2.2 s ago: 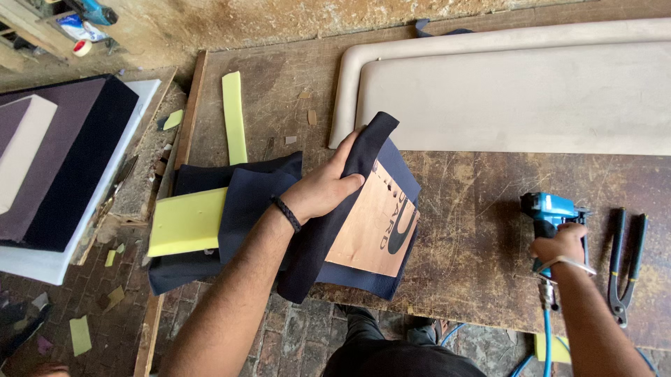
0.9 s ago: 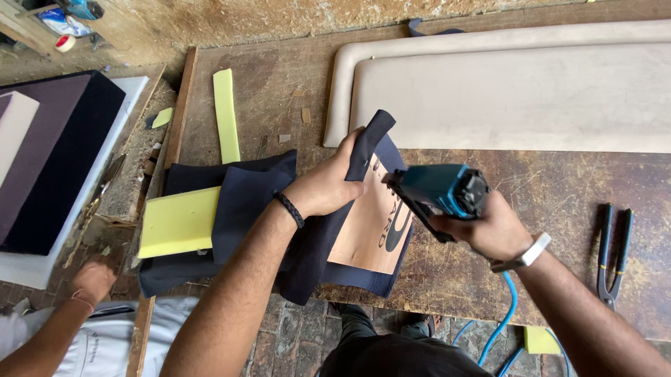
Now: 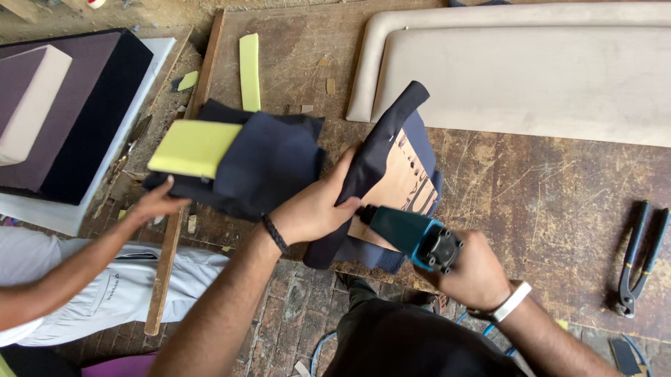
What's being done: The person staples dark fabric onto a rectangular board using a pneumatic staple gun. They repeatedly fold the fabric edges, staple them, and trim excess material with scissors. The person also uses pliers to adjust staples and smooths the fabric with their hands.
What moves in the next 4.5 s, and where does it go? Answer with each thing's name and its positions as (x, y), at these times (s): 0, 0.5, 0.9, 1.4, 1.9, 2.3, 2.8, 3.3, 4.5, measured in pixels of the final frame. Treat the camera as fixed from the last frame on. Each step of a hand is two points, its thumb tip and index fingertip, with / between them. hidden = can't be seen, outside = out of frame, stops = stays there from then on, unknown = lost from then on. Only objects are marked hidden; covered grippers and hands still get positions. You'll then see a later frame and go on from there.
wooden board covered with dark fabric: (386, 188) (389, 194) (392, 195) (388, 203) (381, 203) (384, 207) (387, 203) (386, 214) (400, 223)
blue pneumatic staple gun: (411, 239) (425, 235) (412, 259) (463, 214) (475, 214) (521, 246) (503, 227) (471, 204) (465, 188)
left hand: (353, 207)/(349, 145) (363, 247)/(362, 144) (365, 248)/(355, 147) (366, 237)/(367, 149) (366, 245)/(365, 150) (401, 136)/(381, 140) (388, 122)/(390, 136) (396, 125)/(401, 130) (408, 129)/(395, 134)
right hand: (422, 267)/(430, 259) (428, 264)/(431, 249) (423, 292)/(425, 273) (445, 246)/(452, 211) (465, 241)/(477, 207) (512, 264)/(532, 237) (473, 248)/(482, 235) (457, 220)/(467, 191) (463, 213)/(470, 183)

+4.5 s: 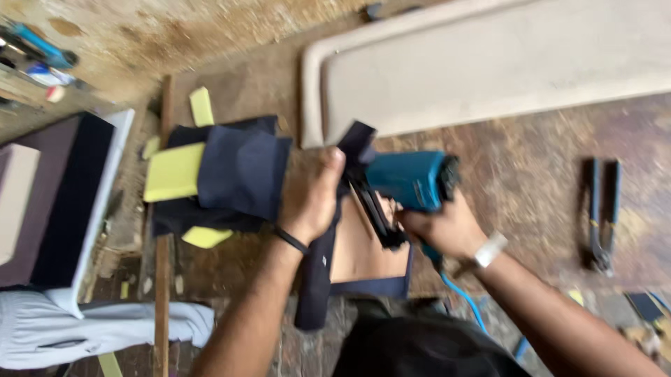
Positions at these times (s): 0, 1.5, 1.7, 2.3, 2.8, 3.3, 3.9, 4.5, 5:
wooden board covered with dark fabric: (351, 236) (331, 202) (323, 189) (306, 187) (309, 199) (299, 195) (305, 197) (308, 195) (311, 190)
blue pneumatic staple gun: (404, 188) (481, 224) stops
long-handled pincer pliers: (602, 215) (560, 217) (563, 191) (530, 203) (498, 215) (344, 206) (356, 218) (373, 234) (377, 209)
left hand: (332, 149)/(329, 154) (306, 165)/(295, 146) (288, 143)/(266, 123) (268, 154)/(270, 145) (268, 163)/(271, 153) (264, 168)/(266, 160) (265, 166)/(268, 157) stops
right hand: (404, 213)/(403, 184) (586, 229)/(557, 200) (590, 223)/(557, 197) unknown

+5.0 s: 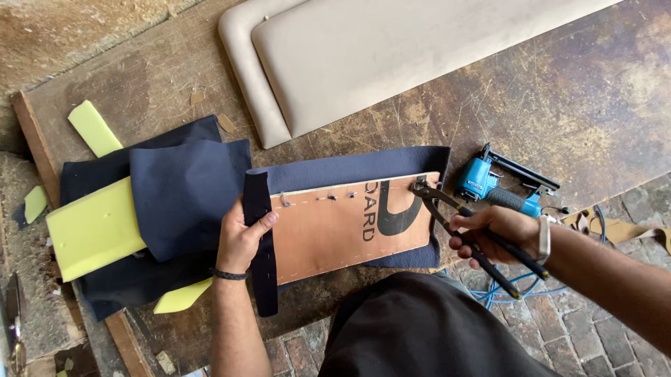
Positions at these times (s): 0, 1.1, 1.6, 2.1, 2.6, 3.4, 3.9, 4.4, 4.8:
long-handled pincer pliers: (470, 230) (481, 230) (492, 224) (504, 190) (476, 219) (490, 224) (468, 191) (494, 161) (480, 148)
left hand: (276, 212)/(270, 196) (272, 217)/(268, 202) (271, 211)/(267, 196) (280, 202)/(275, 187) (274, 207)/(270, 194) (265, 208)/(262, 200) (263, 208)/(259, 200) (395, 199)/(371, 169) (401, 211)/(372, 167)
right hand: (455, 221)/(447, 230) (465, 223)/(463, 235) (478, 222)/(473, 227) (496, 210)/(492, 195) (467, 239)/(458, 232) (476, 238)/(474, 230) (481, 208)/(459, 197) (494, 183)/(486, 173) (494, 167)/(470, 161)

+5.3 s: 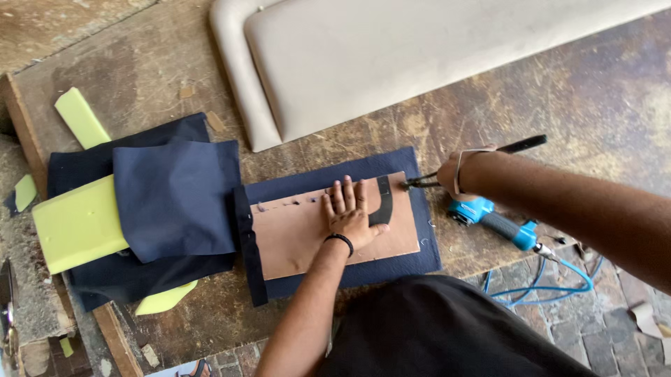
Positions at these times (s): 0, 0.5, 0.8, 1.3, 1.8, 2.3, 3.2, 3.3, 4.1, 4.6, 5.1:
long-handled pincer pliers: (472, 165) (438, 181) (452, 194) (492, 243) (510, 146) (507, 163) (501, 152) (499, 147) (335, 253) (285, 207) (259, 214)
left hand: (387, 226)/(360, 178) (388, 226)/(361, 179) (388, 228)/(362, 180) (390, 227)/(363, 179) (359, 234)/(339, 204) (334, 227)/(318, 205) (317, 227)/(315, 213) (317, 227)/(315, 214) (350, 230)/(343, 221) (334, 231)/(291, 193) (336, 232)/(293, 192)
right hand: (468, 195)/(460, 184) (437, 213)/(441, 193) (454, 212)/(465, 212) (477, 247)/(473, 238) (495, 155)/(504, 133) (407, 220)/(405, 195) (501, 173)/(522, 142) (508, 175)/(521, 141) (348, 283)/(340, 229) (301, 197)/(308, 145) (271, 208)/(262, 182)

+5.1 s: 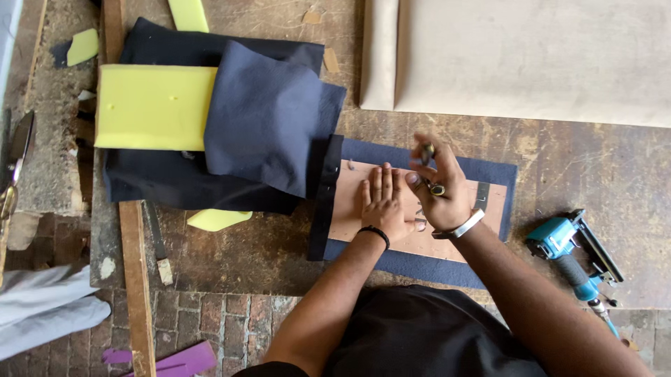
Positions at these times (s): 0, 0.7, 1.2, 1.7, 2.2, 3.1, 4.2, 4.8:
wooden board covered with dark fabric: (416, 212) (416, 212) (416, 212) (416, 212) (416, 212) (417, 207) (418, 218) (649, 252)
long-handled pincer pliers: (428, 176) (541, 173) (667, 172) outside stops
left hand: (421, 226)/(395, 167) (420, 227)/(392, 167) (425, 231)/(398, 171) (488, 242)/(482, 207) (492, 304)/(489, 276) (495, 287)/(489, 289) (348, 214)/(314, 188) (437, 255)/(423, 213)
right hand: (412, 175)/(419, 144) (588, 144)/(585, 150) (635, 179)/(656, 163) (581, 218)/(607, 192) (588, 247)/(582, 228) (517, 277)/(516, 271) (516, 230)/(518, 226) outside

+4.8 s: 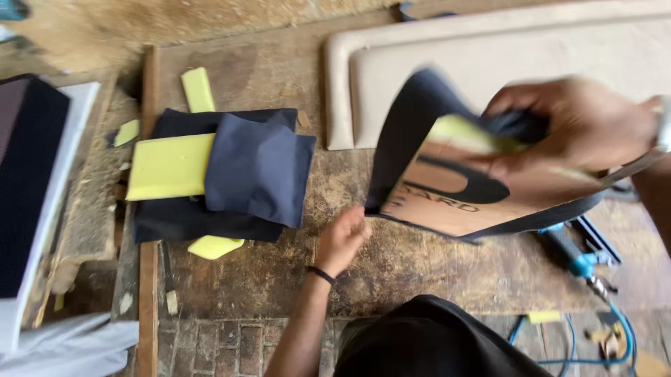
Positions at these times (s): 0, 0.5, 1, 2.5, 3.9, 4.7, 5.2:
wooden board covered with dark fabric: (477, 173) (483, 197) (494, 191) (461, 181) (473, 181) (462, 172) (452, 151)
blue pneumatic staple gun: (575, 241) (575, 241) (575, 241) (575, 241) (568, 224) (563, 185) (587, 243)
left hand: (371, 228)/(360, 201) (485, 184)/(474, 167) (484, 221)/(456, 178) (453, 163)/(443, 167) (526, 156)/(554, 91) (509, 152)/(524, 87) (486, 131)/(477, 80)
right hand: (493, 169)/(484, 137) (523, 219)/(497, 190) (543, 220)/(544, 173) (508, 130)/(515, 131) (550, 246)/(568, 225) (535, 208)/(534, 195) (488, 184)/(462, 207)

